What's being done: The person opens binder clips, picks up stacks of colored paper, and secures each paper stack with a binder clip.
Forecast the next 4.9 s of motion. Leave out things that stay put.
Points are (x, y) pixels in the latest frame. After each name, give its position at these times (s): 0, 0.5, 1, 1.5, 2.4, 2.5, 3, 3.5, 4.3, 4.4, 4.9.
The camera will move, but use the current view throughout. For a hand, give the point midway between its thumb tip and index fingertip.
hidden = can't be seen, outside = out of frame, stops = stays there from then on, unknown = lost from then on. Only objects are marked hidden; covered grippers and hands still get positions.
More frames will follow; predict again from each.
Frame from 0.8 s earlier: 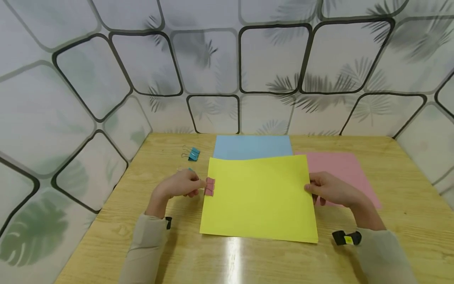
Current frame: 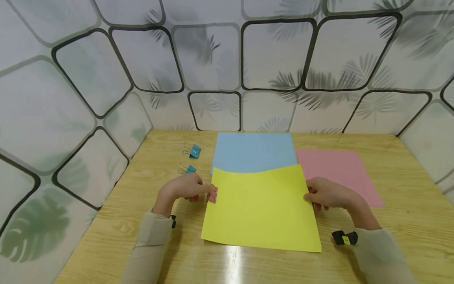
left hand: (205, 193) (202, 197) (201, 197) (199, 196) (201, 196) (201, 195) (201, 196) (201, 196) (195, 191) stops
right hand: (301, 197) (303, 206) (304, 209) (304, 209) (304, 209) (303, 209) (305, 209) (305, 209) (302, 203) (299, 200) (277, 166)

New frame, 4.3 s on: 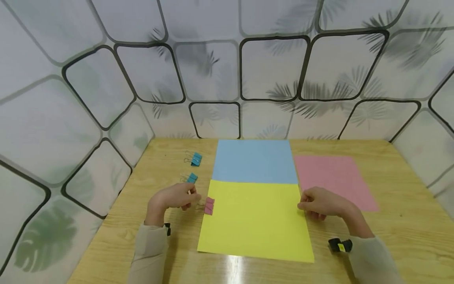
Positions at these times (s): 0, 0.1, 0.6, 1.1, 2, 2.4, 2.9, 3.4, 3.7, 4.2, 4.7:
left hand: (198, 198) (197, 198) (197, 196) (195, 196) (194, 195) (194, 194) (186, 182) (179, 174) stops
right hand: (300, 208) (298, 206) (276, 173) (264, 159) stops

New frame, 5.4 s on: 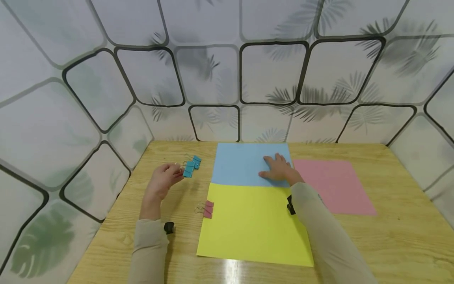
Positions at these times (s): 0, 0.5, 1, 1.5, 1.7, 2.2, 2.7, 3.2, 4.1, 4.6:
right hand: (262, 164) (264, 164) (266, 163) (269, 162) (269, 162) (272, 163) (271, 164) (269, 161) (270, 161) (283, 150)

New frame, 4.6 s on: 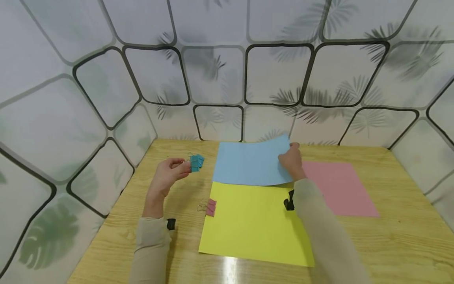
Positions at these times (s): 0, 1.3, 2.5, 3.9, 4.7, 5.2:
blue paper stack: (253, 163) (254, 162) hidden (277, 152) stops
teal binder clip: (194, 163) (187, 157) (190, 155) (197, 153) (203, 149) (208, 151)
left hand: (187, 160) (181, 159) (183, 155) (192, 154) (198, 150) (204, 151)

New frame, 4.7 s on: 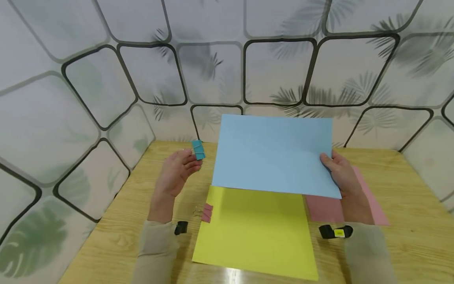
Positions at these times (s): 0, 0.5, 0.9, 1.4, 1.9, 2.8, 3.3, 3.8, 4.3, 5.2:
teal binder clip: (199, 150) (204, 153) (204, 153) (207, 155) (208, 156) (210, 158) (211, 158) (215, 159) stops
left hand: (192, 152) (199, 153) (198, 154) (202, 156) (202, 156) (203, 157) (204, 157) (208, 160) stops

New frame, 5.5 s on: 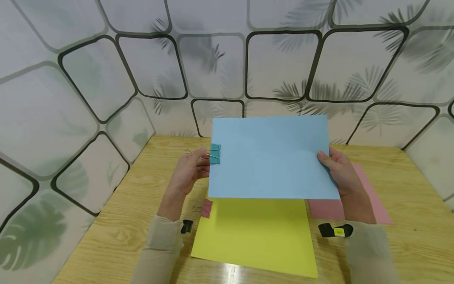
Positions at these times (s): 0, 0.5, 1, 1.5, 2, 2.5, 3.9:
blue paper stack: (272, 156) (269, 157) (269, 157) (267, 157) (263, 155) (264, 154) (260, 150)
left hand: (208, 154) (206, 153) (205, 152) (204, 152) (201, 151) (202, 150) (209, 143)
right hand: (315, 149) (314, 150) (312, 150) (312, 151) (310, 156) (311, 158) (298, 153)

